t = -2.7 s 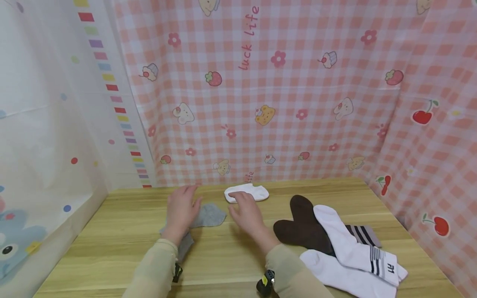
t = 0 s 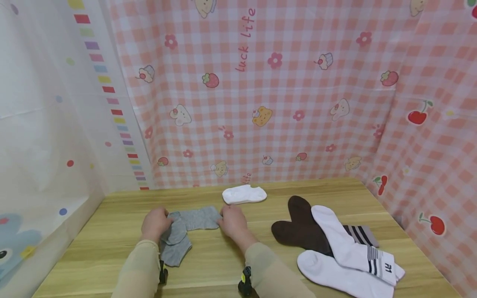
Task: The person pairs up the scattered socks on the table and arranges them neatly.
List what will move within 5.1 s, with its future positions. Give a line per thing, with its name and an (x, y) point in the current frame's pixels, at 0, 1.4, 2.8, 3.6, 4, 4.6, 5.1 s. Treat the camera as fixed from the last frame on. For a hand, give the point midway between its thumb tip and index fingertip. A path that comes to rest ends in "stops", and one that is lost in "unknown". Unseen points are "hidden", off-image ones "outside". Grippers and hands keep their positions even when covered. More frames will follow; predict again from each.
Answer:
gray ankle sock: (192, 219) (198, 205) (236, 203) (244, 214) stops
left hand: (170, 218) (174, 197) (209, 197) (220, 209) stops
right hand: (220, 215) (224, 204) (259, 199) (267, 208) stops

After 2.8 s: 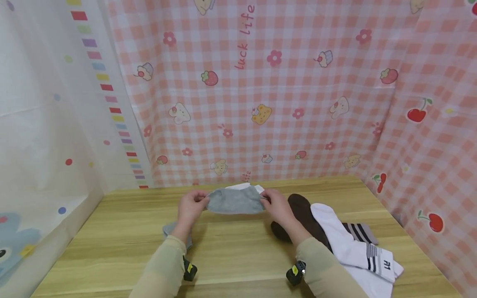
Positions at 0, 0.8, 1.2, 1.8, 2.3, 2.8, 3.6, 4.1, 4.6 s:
gray ankle sock: (236, 201) (244, 212) stops
left hand: (209, 196) (219, 207) (219, 207) (219, 208) (218, 208) (217, 209) (218, 204) (218, 201) (213, 200)
right hand: (259, 197) (267, 206) (267, 206) (268, 208) (268, 208) (269, 209) (264, 204) (258, 201) (252, 201)

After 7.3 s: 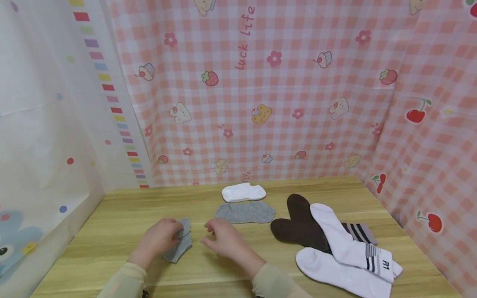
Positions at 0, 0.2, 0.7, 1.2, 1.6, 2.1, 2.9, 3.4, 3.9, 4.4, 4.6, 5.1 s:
gray ankle sock: (180, 242) (180, 242) (185, 241) (191, 243) (195, 244) (202, 244) (211, 227) (218, 213) (224, 204) (233, 199) (234, 199) (239, 196)
left hand: (182, 232) (182, 232) (183, 233) (186, 235) (188, 234) (191, 228) (186, 215) (188, 207) (196, 199) (205, 196) (208, 195) (213, 195)
right hand: (204, 230) (203, 231) (204, 232) (203, 237) (206, 241) (210, 231) (223, 212) (237, 200) (245, 190) (254, 185) (257, 184) (262, 181)

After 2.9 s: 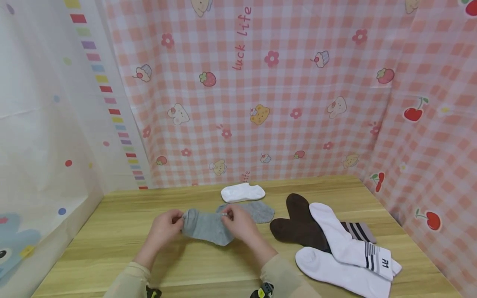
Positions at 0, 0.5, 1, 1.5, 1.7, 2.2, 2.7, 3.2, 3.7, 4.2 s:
gray ankle sock: (206, 227) (214, 213) (222, 203) (232, 199) (234, 198) (240, 196) (242, 203) (243, 209) stops
left hand: (185, 216) (187, 208) (195, 200) (204, 197) (207, 196) (212, 195) (215, 203) (216, 207) stops
right hand: (222, 212) (236, 200) (244, 191) (253, 185) (256, 184) (261, 181) (261, 189) (260, 194) stops

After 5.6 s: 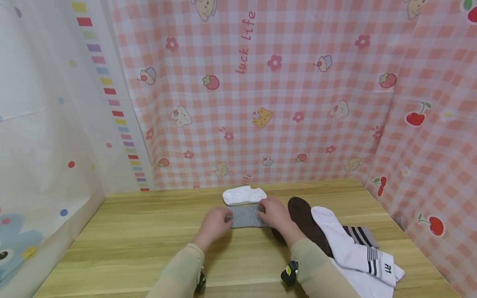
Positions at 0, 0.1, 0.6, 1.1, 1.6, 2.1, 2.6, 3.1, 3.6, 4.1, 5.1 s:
left hand: (231, 215) (231, 217) (232, 217) (232, 214) (237, 215) (247, 218) (258, 222) (268, 226) (280, 230) (288, 235) (302, 238)
right hand: (256, 207) (256, 208) (256, 208) (259, 206) (266, 207) (276, 211) (288, 213) (303, 217) (321, 222) (345, 231) (345, 240)

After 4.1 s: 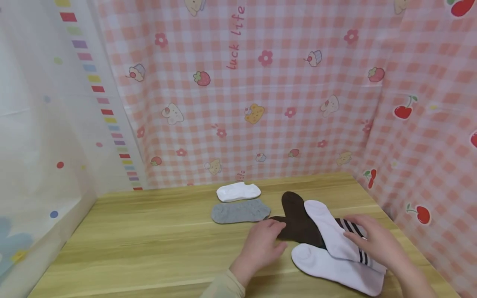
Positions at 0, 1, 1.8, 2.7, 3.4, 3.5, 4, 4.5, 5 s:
white crew sock with black stripes: (340, 242) (340, 242) (333, 236) (342, 227) (335, 244) (334, 246) (332, 257) stops
left hand: (282, 229) (295, 231) (301, 232) (301, 226) (295, 217) (296, 216) (295, 213) stops
right hand: (337, 223) (337, 232) (323, 245) (334, 219) (333, 240) (332, 244) (337, 240) (350, 236) (360, 242)

